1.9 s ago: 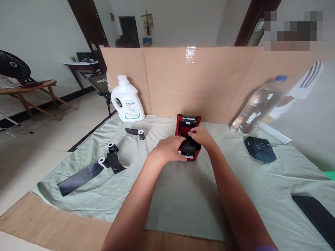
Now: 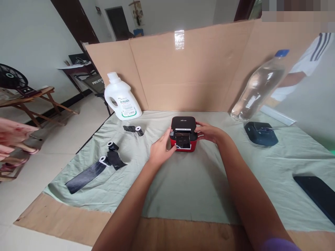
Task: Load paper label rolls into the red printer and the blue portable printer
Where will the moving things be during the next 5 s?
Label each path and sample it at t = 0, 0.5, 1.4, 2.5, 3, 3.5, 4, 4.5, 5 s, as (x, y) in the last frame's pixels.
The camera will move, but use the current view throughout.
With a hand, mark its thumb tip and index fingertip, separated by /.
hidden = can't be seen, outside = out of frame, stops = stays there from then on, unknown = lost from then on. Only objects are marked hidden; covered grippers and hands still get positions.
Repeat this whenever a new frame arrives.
red printer with black lid: (184, 135) (184, 135) (184, 135) (172, 127) (126, 124) stops
blue portable printer: (261, 134) (261, 134) (261, 134) (261, 134) (261, 134) (261, 134) (261, 134) (261, 133) (222, 127)
black label roll with white core, short tail: (138, 130) (137, 130) (129, 147) (127, 156) stops
left hand: (174, 147)/(170, 128) (143, 132)/(139, 127) (130, 150)/(129, 143) (161, 124)/(164, 131) (114, 120)/(113, 126) (108, 120)/(114, 121) (201, 200)/(206, 181) (209, 217)/(214, 195) (218, 242)/(225, 216)
right hand: (192, 133)/(189, 125) (193, 133)/(191, 124) (193, 133)/(191, 124) (172, 139)/(176, 120) (125, 132)/(133, 117) unknown

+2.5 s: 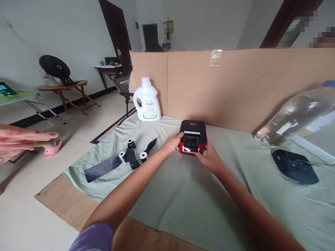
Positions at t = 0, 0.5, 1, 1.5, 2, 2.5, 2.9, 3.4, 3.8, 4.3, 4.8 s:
red printer with black lid: (193, 137) (146, 126) stops
blue portable printer: (294, 167) (294, 167) (294, 167) (294, 167) (296, 166) (247, 149) (206, 145) (205, 147) stops
left hand: (183, 132)/(185, 140) (137, 120)/(136, 125) (134, 119)/(138, 121) (221, 229)/(227, 207) outside/(237, 228) outside outside outside (195, 151)/(199, 146) (196, 148)/(198, 140) (193, 150)/(199, 143)
right hand: (194, 150)/(200, 132) (145, 133)/(155, 120) unknown

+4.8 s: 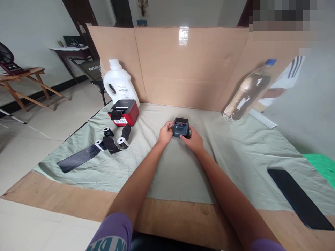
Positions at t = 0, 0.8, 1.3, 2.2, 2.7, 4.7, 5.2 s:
left hand: (170, 130)/(175, 123) (169, 132)/(174, 125) (173, 126)/(175, 124) (169, 129)/(175, 120) (171, 126)/(175, 116) (135, 151)/(129, 151) (126, 139)/(122, 141)

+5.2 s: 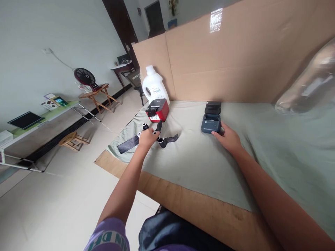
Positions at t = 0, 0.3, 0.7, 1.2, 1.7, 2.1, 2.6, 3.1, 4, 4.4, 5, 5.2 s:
black label roll with white core, short tail: (156, 131) (162, 122) (199, 120) (208, 126) (209, 126) (213, 126) (216, 125) (214, 125) (209, 112) (214, 114) (212, 118) (212, 118)
left hand: (158, 133)/(156, 134) (160, 128)/(160, 123) (196, 123)/(195, 119) (205, 128)/(204, 127) (206, 129)/(206, 123) (208, 130)/(209, 122) (204, 125)/(206, 123) (204, 125)/(205, 123) (205, 110)/(205, 103) (209, 113)/(209, 108) (208, 117)/(209, 112) (206, 118)/(207, 113)
right hand: (213, 132)/(218, 123) (213, 132)/(219, 122) (214, 132)/(220, 119) (216, 121)/(211, 121) (213, 124)/(211, 121) (217, 122)/(215, 120) (223, 120)/(221, 118) (219, 121)/(219, 120) (213, 111)/(209, 107) (218, 114)/(214, 109) (217, 118)/(214, 114) (216, 119)/(213, 116)

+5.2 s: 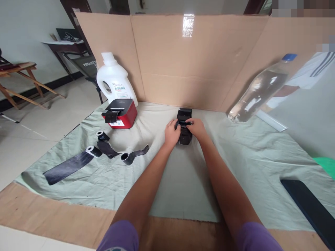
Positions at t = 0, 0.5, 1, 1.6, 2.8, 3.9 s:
black label roll with white core, short tail: (184, 124) (183, 126) (183, 129) (181, 133) hidden hidden
left hand: (179, 125)/(179, 119) (182, 138)/(180, 130) (186, 140)/(185, 141) (185, 140)/(185, 141) (179, 126)/(178, 120) (179, 125)/(177, 121)
right hand: (188, 125)/(185, 122) (187, 125)/(185, 124) (187, 115)/(187, 112) (184, 127)/(189, 121) (187, 128)/(184, 125) (189, 126)/(188, 120)

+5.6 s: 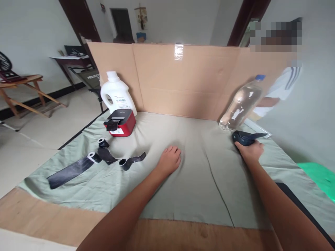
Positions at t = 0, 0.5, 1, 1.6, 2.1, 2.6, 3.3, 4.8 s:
red printer with black lid: (121, 123) (121, 123) (119, 121) (178, 134) (184, 144) (184, 144) (183, 145) (181, 139)
black label roll with white core, wide tail: hidden hidden hidden hidden hidden hidden (182, 150) (123, 132)
left hand: (179, 155)/(180, 154) (113, 129)/(113, 123) (111, 118)/(114, 120) (170, 138)/(168, 126) (174, 148)/(171, 136) (169, 146)/(173, 146) (170, 147)/(173, 146) unknown
right hand: (236, 141)/(248, 138) (184, 129)/(192, 120) unknown

